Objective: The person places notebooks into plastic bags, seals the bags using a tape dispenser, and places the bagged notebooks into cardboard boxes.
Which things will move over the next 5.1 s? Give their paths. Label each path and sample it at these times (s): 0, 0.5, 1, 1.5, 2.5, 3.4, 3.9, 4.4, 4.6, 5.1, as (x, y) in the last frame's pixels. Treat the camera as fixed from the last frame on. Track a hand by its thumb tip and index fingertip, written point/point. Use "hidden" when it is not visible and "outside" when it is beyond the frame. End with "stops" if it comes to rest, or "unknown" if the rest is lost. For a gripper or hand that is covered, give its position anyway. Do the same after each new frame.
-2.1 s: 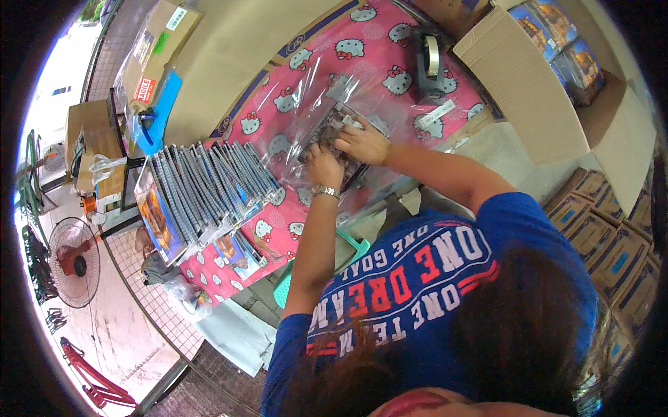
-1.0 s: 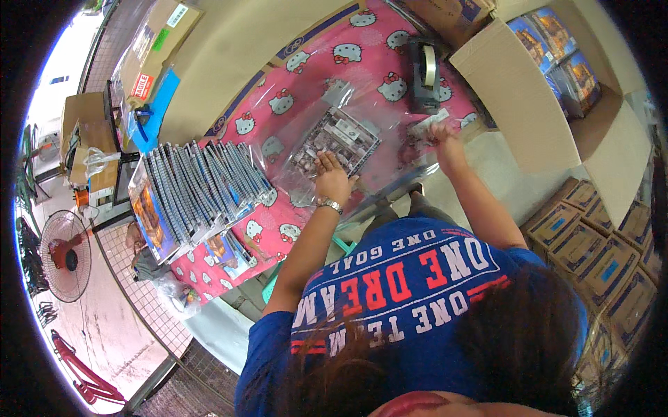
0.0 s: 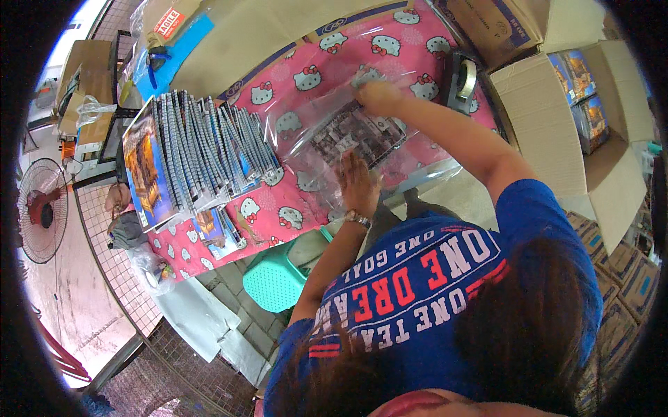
plastic-wrapped bundle of spiral notebooks: (357, 139) (320, 157) (341, 158) (347, 160) (341, 152) (345, 151) (342, 156) (356, 156) (361, 160) (355, 156)
left hand: (378, 178)/(364, 155) (337, 192)/(319, 181) (283, 189)/(284, 154) (331, 156)/(325, 143) (328, 167)/(316, 162) (317, 147)/(314, 136) (330, 189)/(339, 186) (344, 172)/(325, 146) (308, 161)/(306, 145) (312, 161)/(322, 144)
right hand: (365, 120)/(363, 102) (333, 98)/(320, 122) (393, 133)/(380, 119) (352, 143)/(337, 133) (456, 98)/(457, 98) (332, 148)/(337, 133) (323, 187)/(285, 164) (379, 158)/(375, 121) (383, 136)/(372, 118) (377, 143)/(360, 120)

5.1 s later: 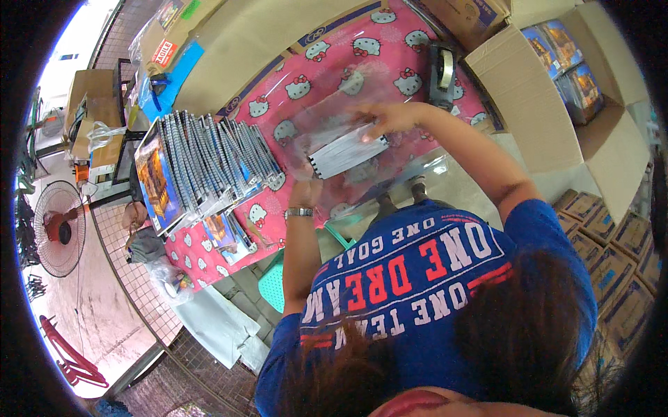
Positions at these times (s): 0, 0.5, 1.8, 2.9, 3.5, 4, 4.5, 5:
plastic-wrapped bundle of spiral notebooks: (347, 152) (352, 155) (351, 151) (350, 142) (621, 107) (566, 90) (571, 86) (573, 103)
left hand: (308, 161)/(316, 145) (329, 152)/(326, 138) (332, 148)/(328, 142) (311, 130)/(322, 134) (356, 132)/(371, 126) (282, 228)/(288, 221) (230, 249)/(237, 241) (222, 239)/(232, 233)
right hand: (364, 137)/(347, 118) (360, 139)/(346, 128) (449, 99)/(445, 104) (380, 152)/(367, 124) (622, 88)/(639, 112) (546, 96)/(544, 94) (578, 87)/(572, 95) (581, 108)/(577, 112)

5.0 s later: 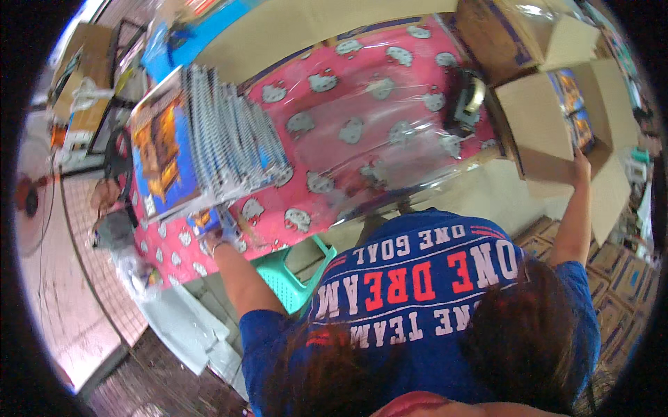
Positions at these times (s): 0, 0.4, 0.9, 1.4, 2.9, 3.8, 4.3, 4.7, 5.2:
small stack of spiral notebooks: (214, 224) (220, 237) (224, 224) (227, 221) (442, 150) (386, 150) (388, 154) (391, 133) (366, 139)
clear plastic wrapping sheet: hidden hidden hidden hidden hidden (369, 131) (369, 131) (357, 149) (367, 153)
left hand: (206, 236)/(216, 229) (205, 227)/(214, 224) (198, 227)/(206, 225) (203, 225)/(210, 224) (340, 119)/(366, 96) (373, 177)/(354, 152) (377, 177)/(360, 152) (344, 181)/(329, 147) (357, 211)/(356, 200)
right hand: (576, 143)/(572, 146) (581, 159)/(583, 160) (577, 155)/(575, 161) (584, 151)/(578, 156) (447, 155)/(452, 122) (400, 172)/(398, 130) (400, 177)/(398, 120) (400, 143)/(407, 109) (385, 129)/(401, 132)

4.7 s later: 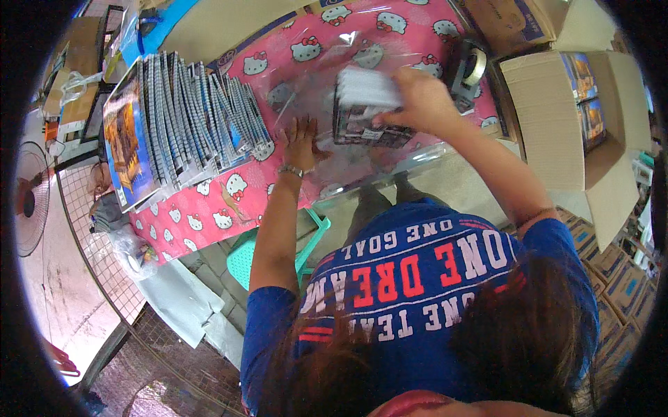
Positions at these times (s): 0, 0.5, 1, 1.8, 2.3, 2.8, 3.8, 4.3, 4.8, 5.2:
small stack of spiral notebooks: (371, 106) (352, 110) (349, 109) (349, 108) (349, 108) (349, 108) (342, 109) (349, 110) (350, 106) (347, 103)
clear plastic wrapping sheet: (344, 120) (354, 125) (356, 125) (355, 124) (359, 122) (357, 116) (351, 112) (354, 109) (351, 106) (352, 96)
left hand: (329, 154)/(313, 118) (342, 186)/(341, 174) (349, 182)/(346, 176) (290, 175)/(292, 173) (361, 174)/(360, 153) (369, 162)/(358, 135) (314, 100)/(315, 90) (340, 121)/(336, 106) (346, 123)/(341, 111) (344, 122)/(341, 118)
right hand: (384, 117)/(394, 80) (374, 100)/(393, 104) (372, 101)/(387, 102) (423, 119)/(418, 116) (413, 93)/(418, 92) (404, 82)/(405, 78) (356, 113)/(348, 102) (355, 122)/(348, 112) (355, 164)/(355, 134) (366, 137)/(369, 110)

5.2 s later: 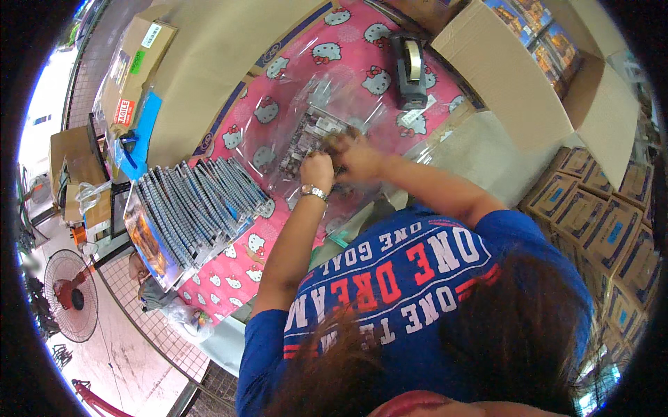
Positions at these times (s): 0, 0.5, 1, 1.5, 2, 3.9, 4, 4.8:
small stack of spiral notebooks: (317, 144) (322, 145) (317, 145) (317, 144) (323, 162) (333, 164) (333, 167) (338, 159)
clear plastic wrapping sheet: (319, 136) (324, 137) (316, 139) (316, 138) (324, 147) (332, 146) (332, 147) (329, 142)
left hand: (323, 161)/(320, 158) (341, 176)/(316, 152) (341, 175)/(323, 155) (327, 172)/(313, 156) (256, 126)/(285, 138) (291, 167)/(306, 143) (293, 170)/(309, 147) (317, 149)/(312, 143)
right hand: (341, 169)/(336, 144) (426, 106)/(422, 109) (327, 153)/(326, 145) (344, 150)/(348, 138) (365, 127)/(360, 141) (368, 153)/(342, 116) (368, 150)/(347, 115) (338, 145)/(331, 125)

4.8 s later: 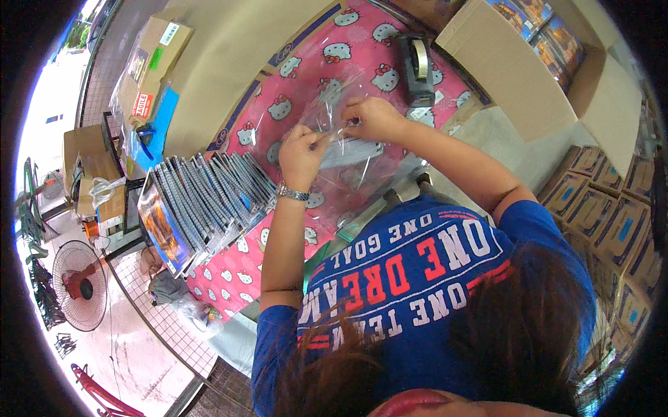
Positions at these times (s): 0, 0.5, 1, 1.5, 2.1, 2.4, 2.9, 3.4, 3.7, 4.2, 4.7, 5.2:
small stack of spiral notebooks: (348, 152) (342, 154) (345, 165) (346, 151) (345, 147) (348, 144) (343, 151) (344, 162) stops
clear plastic wrapping sheet: (339, 136) (338, 138) (342, 149) (346, 138) (344, 135) (345, 136) (342, 146) (343, 156) (343, 151) (343, 152) stops
left hand: (328, 143)/(323, 137) (320, 148)/(319, 136) (330, 176)/(328, 158) (328, 159)/(322, 142) (325, 138)/(322, 132) (326, 135)/(320, 123) (355, 182)/(362, 177) (334, 175)/(313, 157) (288, 181)/(285, 161) (315, 171)/(319, 151) (311, 165)/(312, 149) (312, 163)/(315, 145)
right hand: (348, 139)/(341, 120) (352, 139)/(352, 118) (370, 174)/(353, 147) (402, 95)/(405, 91) (379, 106)/(382, 113) (345, 133)/(350, 121) (324, 175)/(293, 141) (365, 158)/(348, 124) (382, 120)/(363, 112) (373, 147)/(351, 129) (370, 149)/(352, 136) (366, 145)/(354, 134)

